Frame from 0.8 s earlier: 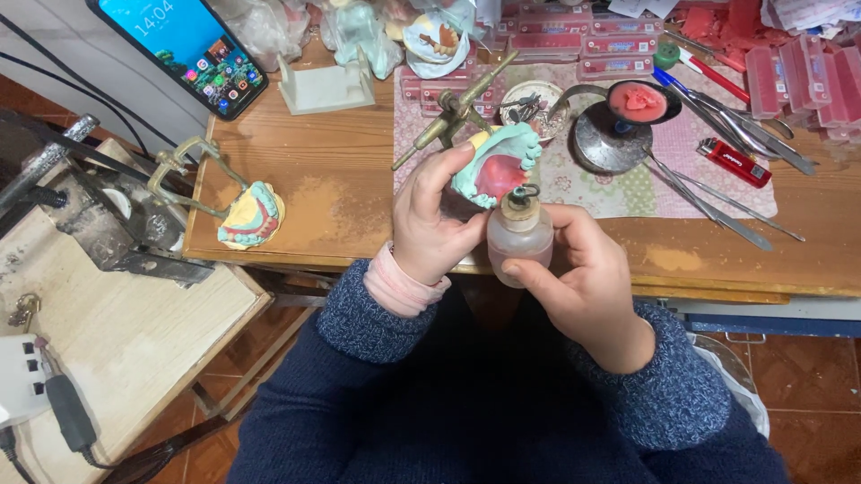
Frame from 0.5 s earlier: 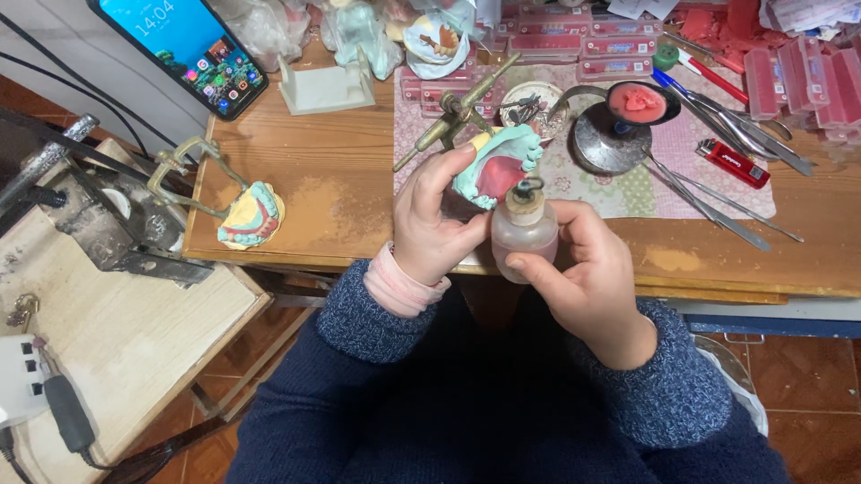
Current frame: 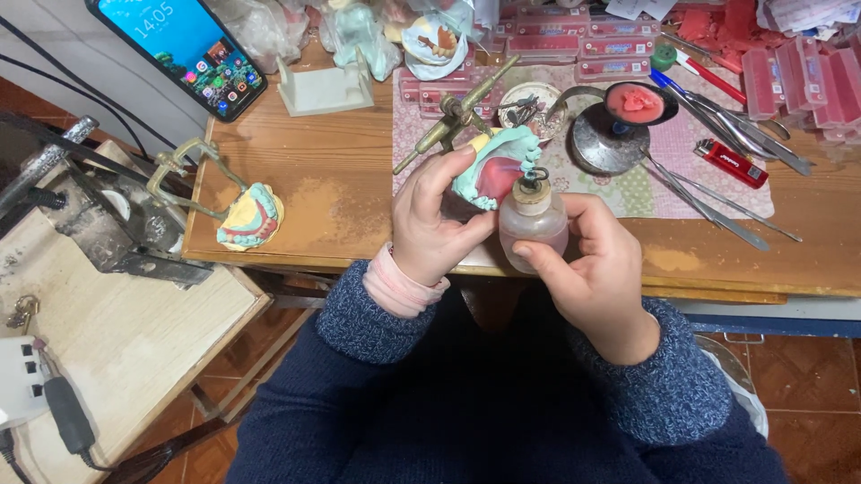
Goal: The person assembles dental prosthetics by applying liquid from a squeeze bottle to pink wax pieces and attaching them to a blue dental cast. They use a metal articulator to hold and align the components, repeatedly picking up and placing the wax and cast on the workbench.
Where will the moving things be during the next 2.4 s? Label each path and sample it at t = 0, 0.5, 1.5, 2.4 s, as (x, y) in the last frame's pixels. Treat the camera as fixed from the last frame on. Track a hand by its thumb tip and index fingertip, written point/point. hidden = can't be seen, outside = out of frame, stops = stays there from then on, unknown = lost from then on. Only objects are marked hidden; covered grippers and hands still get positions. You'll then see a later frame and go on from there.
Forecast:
translucent squeeze bottle with metal nozzle: (533, 225) (558, 212) (553, 222) (533, 240)
left hand: (500, 209)/(464, 154) (504, 210)/(465, 146) (502, 209)/(454, 140) (510, 203)/(464, 138)
right hand: (520, 244)/(540, 206) (542, 234)/(572, 192) (538, 245)/(564, 203) (524, 264)/(542, 222)

